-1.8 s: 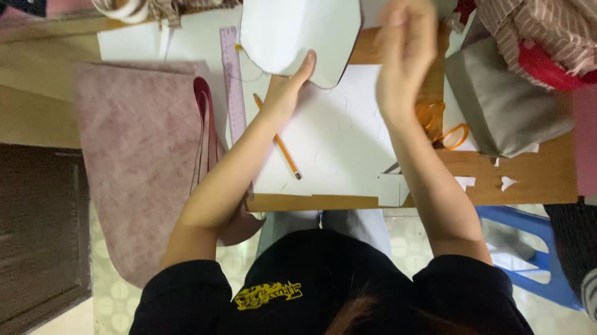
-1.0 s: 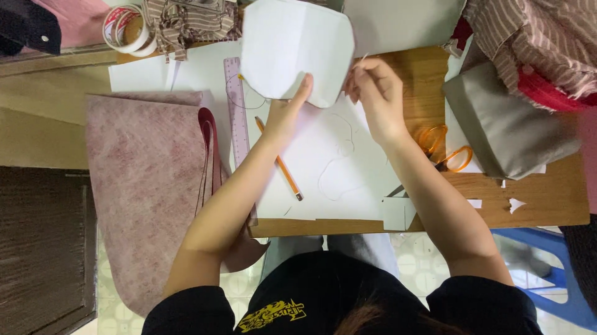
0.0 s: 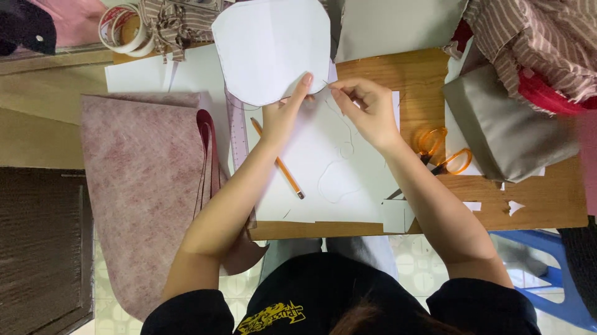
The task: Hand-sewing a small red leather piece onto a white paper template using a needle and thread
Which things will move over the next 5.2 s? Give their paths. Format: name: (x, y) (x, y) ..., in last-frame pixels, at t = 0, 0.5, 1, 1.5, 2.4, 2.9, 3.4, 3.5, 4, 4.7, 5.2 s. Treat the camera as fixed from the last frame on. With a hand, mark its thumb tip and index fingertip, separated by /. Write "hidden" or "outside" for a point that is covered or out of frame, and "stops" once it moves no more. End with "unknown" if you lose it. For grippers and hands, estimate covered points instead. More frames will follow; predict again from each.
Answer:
red leather piece with white paper template: (272, 51) (268, 52) (269, 52) (269, 51) (275, 49) (273, 52) (277, 55) (281, 57) (291, 55) (298, 56) (312, 43)
sewing needle with white thread: (327, 84) (325, 88) (324, 89) (321, 88) (334, 83) (339, 75) (339, 74) (338, 76) (338, 78) (340, 77) (351, 68)
left hand: (311, 80)/(305, 75) (310, 78)/(303, 72) (310, 75)/(308, 79) (315, 81)/(301, 72) (305, 78)/(308, 90) (306, 76)/(305, 81) (305, 76)/(307, 86) (307, 78)/(309, 84) (312, 81)/(314, 79) (320, 88)/(306, 72) (322, 91)/(318, 82)
right hand: (335, 92)/(331, 85) (333, 94)/(331, 89) (330, 96)/(328, 90) (330, 96)/(327, 90) (342, 87)/(338, 86) (344, 81)/(343, 83) (344, 82)/(344, 86) (342, 84)/(343, 87) (341, 83)/(345, 88) (345, 83)/(338, 79) (352, 76)/(345, 71)

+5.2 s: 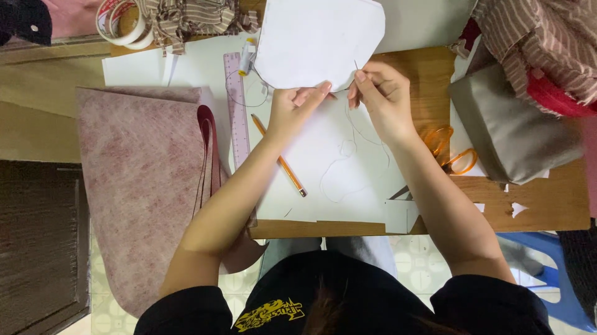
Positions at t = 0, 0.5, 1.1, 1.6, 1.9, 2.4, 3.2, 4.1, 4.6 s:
red leather piece with white paper template: (317, 39) (298, 33) (295, 32) (280, 46) (277, 46) (279, 47) (279, 42) (274, 50) (278, 44)
sewing needle with white thread: (356, 66) (335, 81) (336, 83) (333, 83) (334, 83) (336, 82) (350, 73) (347, 77) (344, 88)
left hand: (326, 89)/(322, 79) (315, 80)/(316, 85) (321, 85)/(315, 84) (325, 81)/(318, 73) (325, 83)/(316, 69) (328, 83)/(319, 71) (295, 101)/(294, 86) (315, 79)/(317, 85) (310, 83)/(305, 102)
right hand: (358, 73)/(351, 68) (341, 88)/(335, 79) (342, 89)/(334, 80) (342, 88)/(333, 82) (343, 88)/(333, 81) (342, 88)/(334, 79) (356, 80)/(352, 83) (351, 81)/(351, 84) (347, 92)/(348, 93)

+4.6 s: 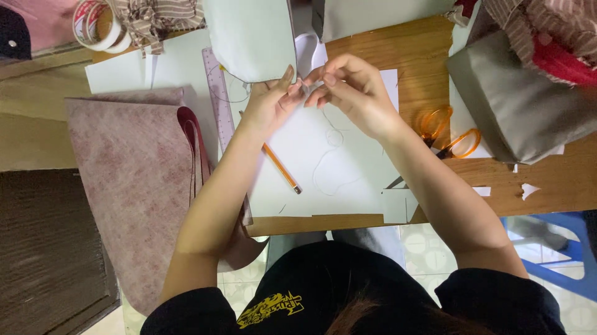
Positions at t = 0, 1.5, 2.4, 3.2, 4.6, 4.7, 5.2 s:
red leather piece with white paper template: (252, 33) (247, 30) (263, 31) (287, 41) (287, 43) stops
sewing needle with white thread: (323, 75) (325, 61) (336, 54) (361, 35) (351, 41) stops
left hand: (291, 71)/(288, 92) (293, 65)/(288, 85) (297, 67)/(305, 79) (292, 74)/(299, 108) (297, 75)/(297, 102) (299, 77)/(299, 106) (294, 76)/(302, 109)
right hand: (327, 79)/(328, 80) (329, 66)/(329, 73) (339, 59)/(339, 63) (360, 48)/(358, 52) (352, 49)/(354, 56) stops

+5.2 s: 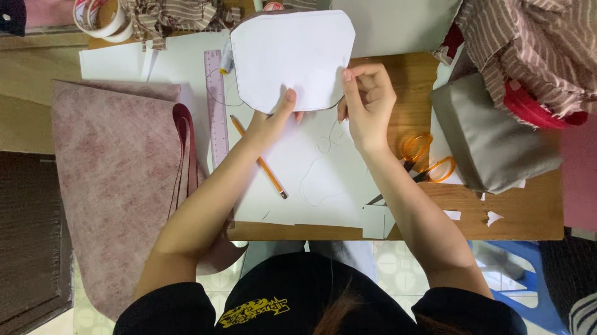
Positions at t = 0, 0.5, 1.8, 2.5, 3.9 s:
red leather piece with white paper template: (292, 61) (289, 56) (304, 56) (304, 57) (280, 69)
sewing needle with white thread: (346, 65) (341, 69) (348, 60) (349, 57) (362, 45)
left hand: (294, 89)/(297, 120) (291, 85)/(294, 115) (282, 76)/(289, 98) (274, 74)/(254, 47) (239, 74)/(237, 63)
right hand: (348, 73)/(351, 76) (345, 73)/(346, 75) (349, 72)/(347, 72) (348, 68)/(347, 69) (360, 57)/(360, 62)

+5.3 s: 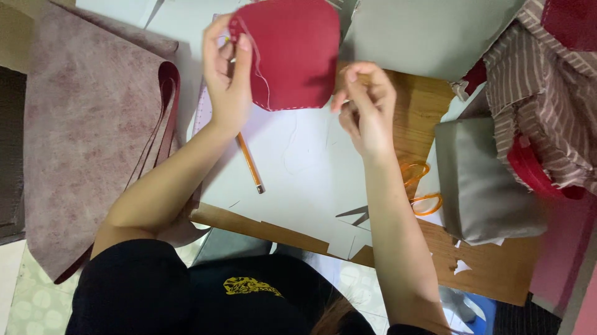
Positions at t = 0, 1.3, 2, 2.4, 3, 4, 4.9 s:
red leather piece with white paper template: (287, 54) (214, 18) (305, 69) (304, 57) (315, 85) (308, 87) (306, 95)
sewing needle with white thread: (354, 65) (365, 60) (334, 76) (340, 81) (314, 92) stops
left hand: (243, 40)/(233, 20) (142, 8)/outside (273, 64)/(277, 42) (254, 66)/(252, 62) (291, 86)/(292, 69) (284, 79)/(290, 68) (290, 90)/(289, 78)
right hand: (348, 74)/(346, 77) (366, 69)/(365, 72) (344, 84)/(340, 83) (348, 88)/(344, 86) (322, 97)/(320, 98) (325, 96)/(321, 94) (323, 101)/(323, 101)

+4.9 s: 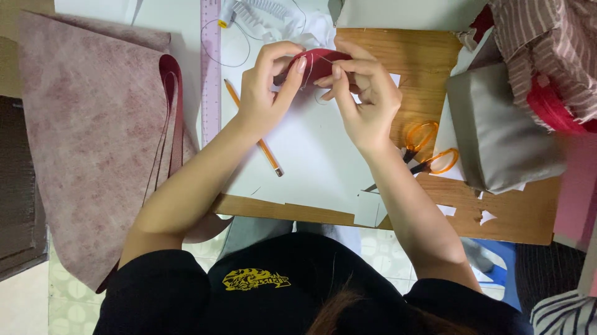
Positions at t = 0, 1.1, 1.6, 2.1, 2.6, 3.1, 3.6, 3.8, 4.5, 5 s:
left hand: (300, 66)/(298, 53) (302, 71)/(297, 62) (303, 74)/(298, 62) (307, 69)/(301, 57) (307, 69)/(305, 57) (303, 68)/(307, 61) (300, 60)/(308, 58) (301, 62)/(314, 61) (304, 64)/(323, 65) (306, 64)/(321, 67)
right hand: (339, 71)/(339, 71) (337, 75)/(340, 73) (339, 75)/(343, 74) (340, 74)/(344, 72) (341, 73)/(343, 72) (342, 68)/(341, 63) (333, 66)/(328, 63) (333, 71)/(329, 69) stops

